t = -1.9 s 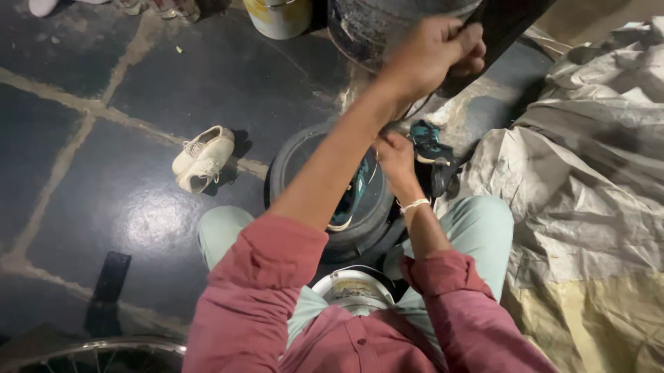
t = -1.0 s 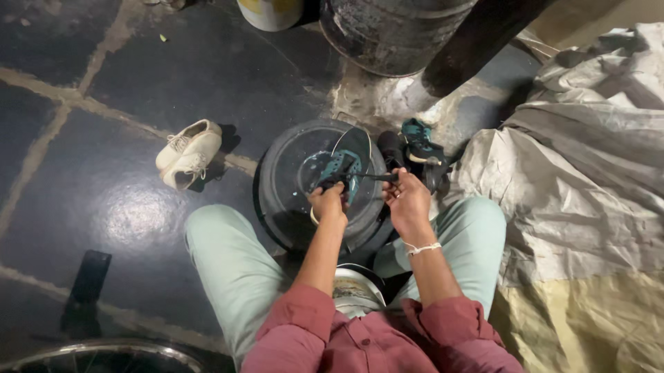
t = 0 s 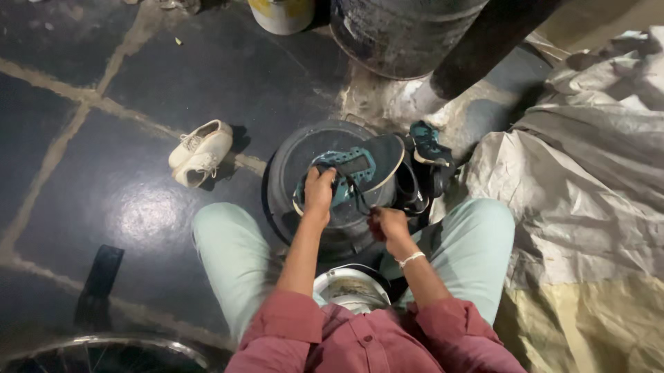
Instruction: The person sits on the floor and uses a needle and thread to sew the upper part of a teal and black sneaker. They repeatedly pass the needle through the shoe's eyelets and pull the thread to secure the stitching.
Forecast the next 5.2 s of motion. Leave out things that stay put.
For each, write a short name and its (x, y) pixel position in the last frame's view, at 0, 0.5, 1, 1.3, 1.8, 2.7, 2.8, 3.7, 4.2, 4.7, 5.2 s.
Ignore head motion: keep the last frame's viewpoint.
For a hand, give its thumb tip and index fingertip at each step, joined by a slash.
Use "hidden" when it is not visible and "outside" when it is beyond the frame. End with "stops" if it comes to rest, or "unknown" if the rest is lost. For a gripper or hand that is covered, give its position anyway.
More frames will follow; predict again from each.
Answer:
teal and black sneaker: (351, 171) (352, 186) (361, 194) (362, 194) (365, 196) (356, 188) (357, 190) (354, 192) (353, 189) (360, 193) (353, 196)
black shoelace: (357, 197) (360, 199) (351, 210) (351, 210) (361, 225) (355, 220) (355, 226) (353, 222) (350, 214) (354, 223) (363, 229)
left hand: (332, 170)/(332, 170) (349, 200)/(345, 188) (341, 194)/(338, 198) (347, 196)/(345, 196) (344, 191)/(345, 190) (349, 209)/(341, 182) (348, 208)/(340, 182) (336, 202)/(337, 185) (335, 199)/(334, 184) (340, 202)/(339, 188) (347, 211)/(331, 181)
right hand: (376, 207)/(372, 216) (355, 202)/(361, 191) (356, 214)/(357, 216) (356, 215)/(359, 217) (368, 217)/(365, 217) (378, 210)/(375, 212) (375, 216)/(373, 214) (364, 219)/(357, 210) (353, 222)/(357, 223) (363, 200)/(363, 211) (359, 220)/(367, 227)

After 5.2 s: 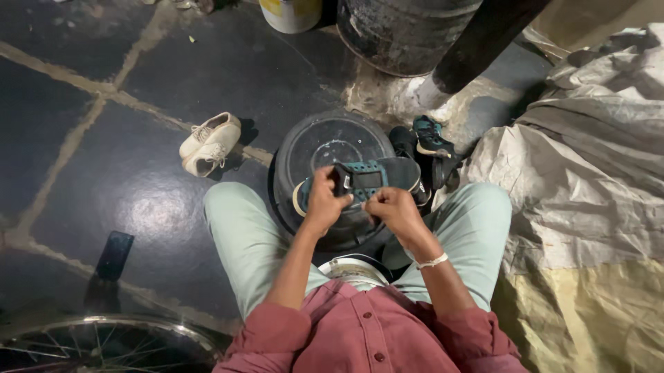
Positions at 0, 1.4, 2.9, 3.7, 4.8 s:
teal and black sneaker: (358, 181) (359, 183) (334, 160) (343, 164) (359, 182)
black shoelace: (367, 212) (349, 210) (365, 186) (442, 172) (361, 199)
left hand: (352, 197)/(337, 168) (341, 195)/(333, 166) (326, 185)/(320, 158) (337, 192)/(336, 169) (354, 194)/(351, 188)
right hand: (364, 203)/(371, 210) (360, 229)/(356, 220) (427, 204)/(423, 194) (635, 206)/(622, 193) (375, 192)/(373, 188)

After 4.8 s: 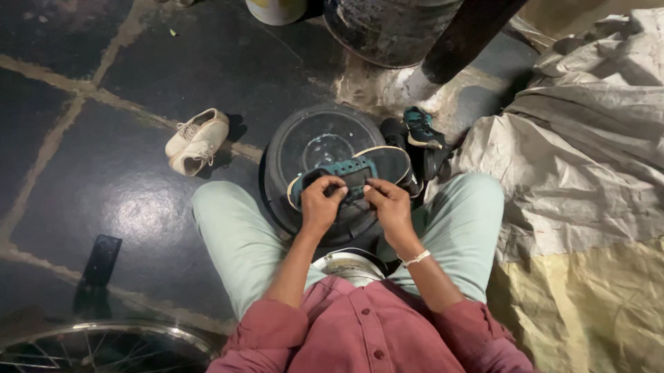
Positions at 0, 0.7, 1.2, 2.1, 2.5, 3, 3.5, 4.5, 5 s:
left hand: (346, 189)/(342, 183) (347, 192)/(337, 170) (346, 187)/(339, 171) (345, 187)/(340, 174) (344, 187)/(339, 174) (344, 187)/(340, 173) (345, 186)/(340, 173) (352, 188)/(347, 175) (349, 189)/(345, 175)
right hand: (366, 187)/(364, 183) (357, 189)/(356, 190) (354, 187)/(352, 186) (352, 185)/(353, 182) (354, 185)/(355, 183) stops

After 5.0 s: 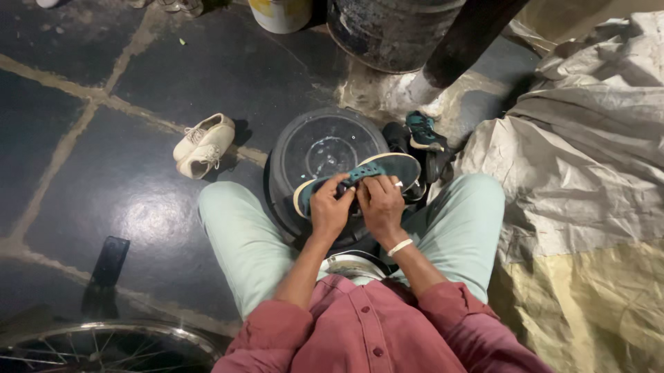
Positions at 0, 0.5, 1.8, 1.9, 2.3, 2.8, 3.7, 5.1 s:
teal and black sneaker: (357, 179) (358, 183) (350, 191) (350, 188) (356, 183) (352, 191) (347, 158) (333, 146)
black shoelace: (354, 190) (355, 190) (351, 187) (351, 186) (355, 185) (352, 184) (341, 191) (404, 164)
left hand: (352, 189)/(348, 176) (353, 189)/(347, 177) (348, 186)/(344, 179) (349, 185)/(345, 177) (352, 185)/(347, 176) (350, 188)/(349, 179) (325, 155)/(321, 150) (326, 150)/(317, 140)
right hand: (361, 184)/(364, 182) (361, 184)/(364, 181) (358, 187)/(360, 188) (359, 186)/(361, 187) (361, 186)/(363, 180) (362, 181)/(362, 172) (349, 211)/(344, 205) (567, 154)/(560, 151)

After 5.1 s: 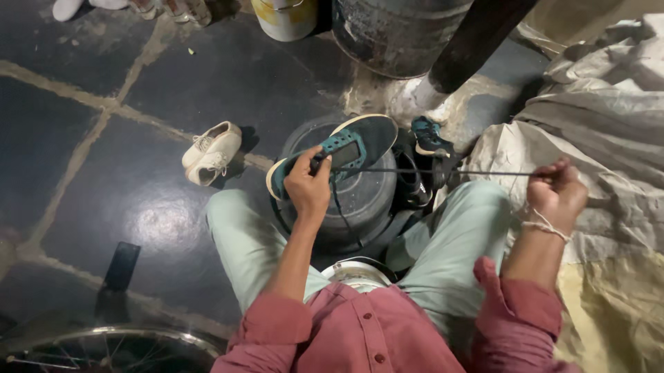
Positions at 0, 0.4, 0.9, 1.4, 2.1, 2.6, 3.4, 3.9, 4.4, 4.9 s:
teal and black sneaker: (336, 154) (355, 164) (360, 167) (358, 165) (355, 165) (355, 169) (355, 191) (353, 191) (362, 175) (363, 179)
black shoelace: (410, 171) (361, 195) (357, 177) (357, 178) (356, 184) (358, 189) (352, 195) (352, 201) (359, 198) (363, 199)
left hand: (329, 158)/(321, 148) (346, 163)/(339, 156) (353, 170)/(347, 162) (354, 173)/(348, 163) (351, 174)/(346, 164) (357, 177)/(351, 166) (343, 171)/(341, 176) (341, 174)/(337, 174) (358, 181)/(355, 173) (363, 185)/(357, 175)
right hand: (577, 163)/(569, 159) (423, 168)/(421, 168) (364, 170)/(363, 167) (364, 171)/(363, 167) (362, 171)/(359, 171) (365, 173)/(364, 172) (359, 180)/(358, 175) (355, 177)/(355, 180) (368, 175)/(371, 172) (377, 179)/(375, 178)

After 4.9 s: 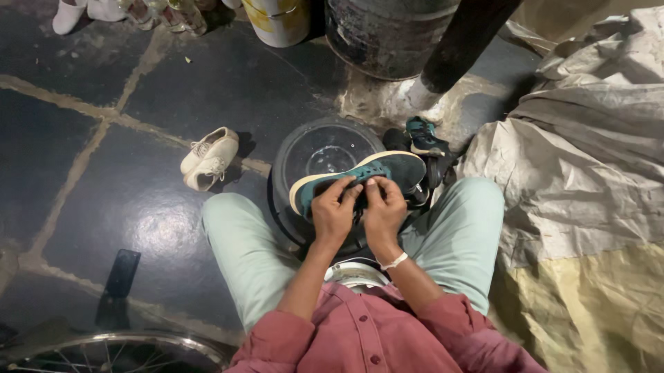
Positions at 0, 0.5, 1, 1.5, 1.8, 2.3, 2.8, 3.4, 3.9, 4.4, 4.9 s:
teal and black sneaker: (358, 180) (360, 188) (370, 192) (368, 187) (365, 189) (358, 178) (357, 177) (349, 170) (349, 171) (332, 161) (346, 165)
black shoelace: (359, 201) (363, 200) (400, 153) (410, 160) (361, 178) (348, 207) (353, 209) (345, 195) (346, 201) (336, 202) (336, 200)
left hand: (358, 186)/(352, 177) (359, 194)/(357, 183) (351, 187)/(349, 179) (348, 182)/(346, 174) (346, 180)/(345, 174) (339, 177)/(336, 172) (343, 181)/(340, 173) (327, 174)/(324, 168) (326, 175)/(324, 169) (307, 169)/(305, 163) (320, 168)/(318, 161)
right hand: (372, 180)/(370, 179) (371, 177)/(372, 176) (508, 86)/(505, 90) (496, 115)/(495, 119) (391, 161)/(394, 151) (366, 206)/(365, 204) (357, 187)/(363, 183) (378, 211)/(385, 207) (367, 201)/(371, 198) (387, 240)/(389, 237) (348, 219)/(345, 206)

